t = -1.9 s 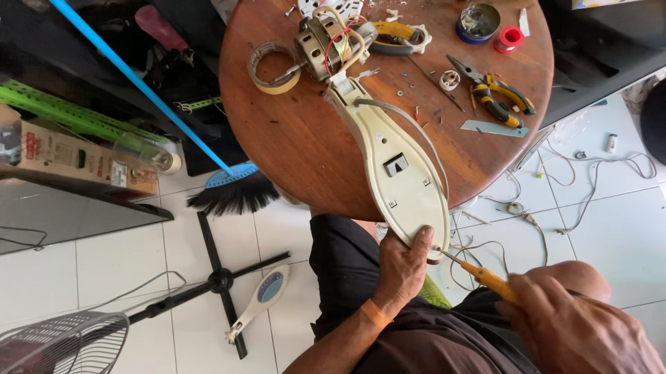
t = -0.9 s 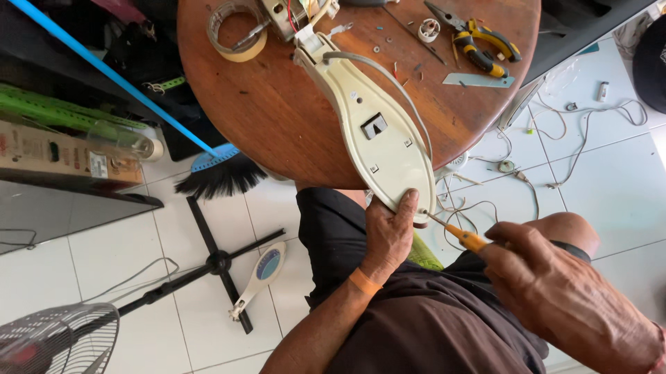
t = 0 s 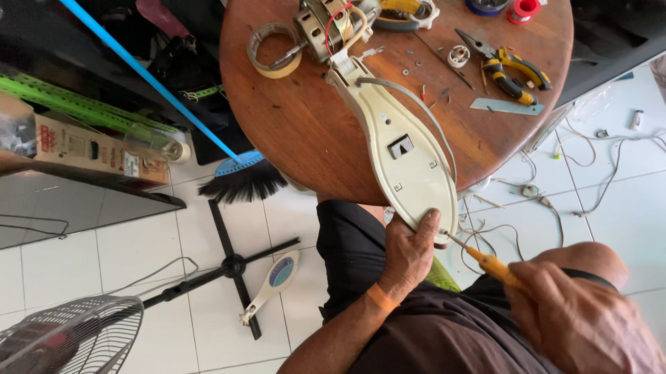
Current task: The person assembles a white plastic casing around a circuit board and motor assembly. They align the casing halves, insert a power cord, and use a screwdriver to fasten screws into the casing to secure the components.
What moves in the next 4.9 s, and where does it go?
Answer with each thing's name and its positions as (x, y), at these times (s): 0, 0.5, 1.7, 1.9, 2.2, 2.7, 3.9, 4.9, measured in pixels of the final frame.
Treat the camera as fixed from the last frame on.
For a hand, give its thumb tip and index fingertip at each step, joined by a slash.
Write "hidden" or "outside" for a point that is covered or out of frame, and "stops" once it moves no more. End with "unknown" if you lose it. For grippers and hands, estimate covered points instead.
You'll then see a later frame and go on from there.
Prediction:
cream plastic fan casing with motor and cord: (400, 144) (400, 145) (399, 145) (399, 145) (397, 146) (397, 145) (394, 147) (376, 133)
yellow-handled screwdriver: (494, 268) (487, 262) (489, 267) (496, 266) (486, 265) (494, 268) (515, 175) (426, 119)
left hand: (436, 212)/(432, 208) (437, 212)/(433, 210) (437, 214)/(435, 211) (438, 215)/(432, 206) (437, 213)/(436, 212) (437, 212)/(434, 206) (380, 186)/(354, 167) (382, 127)/(368, 123)
right hand: (513, 291)/(516, 267) (510, 307)/(500, 265) (502, 303)/(500, 274) (512, 289)/(519, 272) (500, 300)/(497, 266) (493, 302)/(519, 277) (531, 203)/(534, 178) (423, 96)/(426, 85)

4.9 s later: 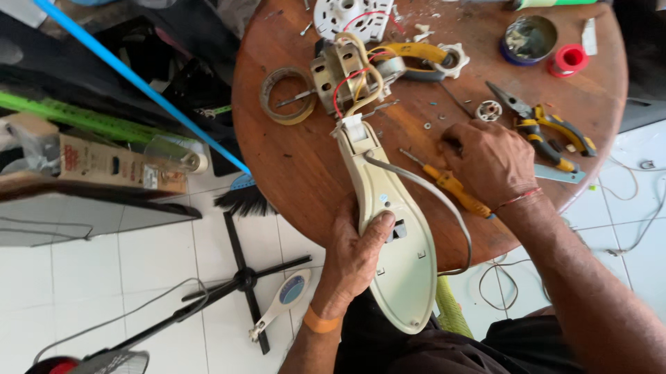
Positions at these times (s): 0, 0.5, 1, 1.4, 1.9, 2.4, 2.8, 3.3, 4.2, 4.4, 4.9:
cream plastic fan casing with motor and cord: (389, 213) (387, 212) (381, 211) (377, 208) (385, 216) stops
yellow-handled screwdriver: (450, 184) (450, 184) (450, 184) (450, 184) (463, 195) (482, 263) (451, 247) (478, 268) (446, 253) (408, 250) (418, 239)
left hand: (396, 215)/(381, 196) (384, 216)/(381, 195) (384, 217)/(377, 198) (382, 217)/(375, 194) (382, 219)/(378, 204) (382, 221)/(381, 200) stops
right hand: (445, 157)/(448, 143) (488, 197)/(482, 195) (395, 218)/(394, 207) (390, 215)/(385, 199) (468, 222)/(477, 188) (497, 293)/(511, 259) (471, 278)/(481, 247) (512, 299)/(539, 291) (472, 280)/(483, 248) (432, 274)/(423, 250) (512, 262)/(443, 251)

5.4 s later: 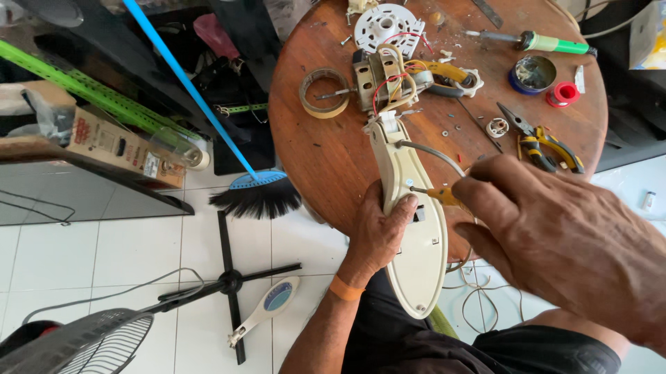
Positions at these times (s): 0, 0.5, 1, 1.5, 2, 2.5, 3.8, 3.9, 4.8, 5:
right hand: (459, 233)/(463, 189) (463, 224)/(482, 179) (477, 227)/(479, 181) (475, 229)/(473, 185) (476, 239)/(464, 187) (482, 236)/(459, 191) (475, 236)/(458, 200) (464, 226)/(472, 177) (464, 232)/(464, 189) (466, 223)/(485, 186)

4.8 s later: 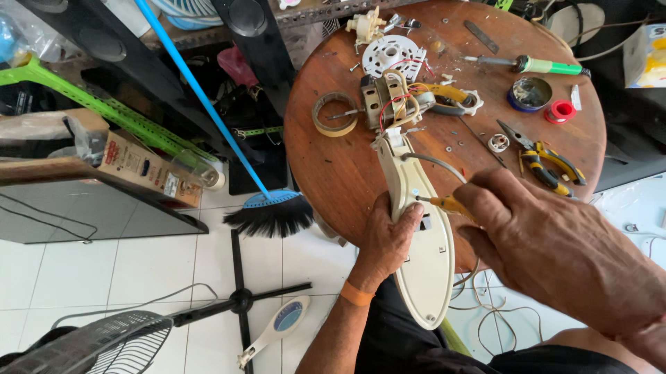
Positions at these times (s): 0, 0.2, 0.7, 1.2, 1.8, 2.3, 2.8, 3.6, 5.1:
cream plastic fan casing with motor and cord: (418, 206) (419, 205) (418, 205) (417, 204) (417, 205) (412, 206) (413, 204) (413, 205) (405, 210)
yellow-handled screwdriver: (453, 205) (457, 205) (453, 205) (451, 207) (448, 200) (442, 202) (443, 200) (442, 203) (472, 187)
left hand: (417, 206)/(410, 201) (416, 207)/(408, 202) (416, 206)/(407, 200) (416, 207)/(409, 201) (417, 207)/(407, 199) (416, 206)/(406, 186) (418, 202)/(406, 187) (418, 201)/(406, 187) (371, 113)/(380, 126)
right hand: (463, 232)/(461, 193) (465, 225)/(481, 190) (461, 232)/(469, 200) (475, 235)/(462, 206) (470, 226)/(476, 212) (479, 222)/(465, 211) (501, 208)/(453, 206) (471, 216)/(460, 215) (509, 229)/(513, 204)

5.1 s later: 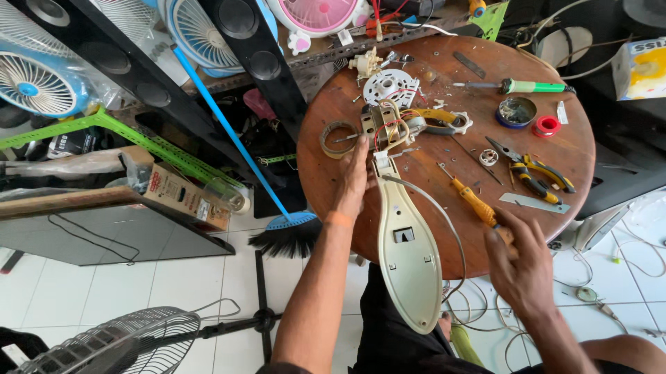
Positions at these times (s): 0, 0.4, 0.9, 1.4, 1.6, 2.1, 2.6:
cream plastic fan casing with motor and cord: (400, 219) (396, 223) (396, 223) (403, 241) (418, 259) (486, 332) outside
left hand: (364, 137)/(375, 147) (372, 112)/(371, 118) (365, 111)/(364, 134) (346, 115)/(363, 109) (349, 113)/(369, 89) (357, 188)/(405, 139) (351, 289)/(390, 213)
right hand: (490, 231)/(494, 209) (384, 313)/(437, 248) (386, 305)/(415, 249) (411, 317)/(429, 286) (419, 336)/(449, 311) outside/(518, 359) outside/(505, 368)

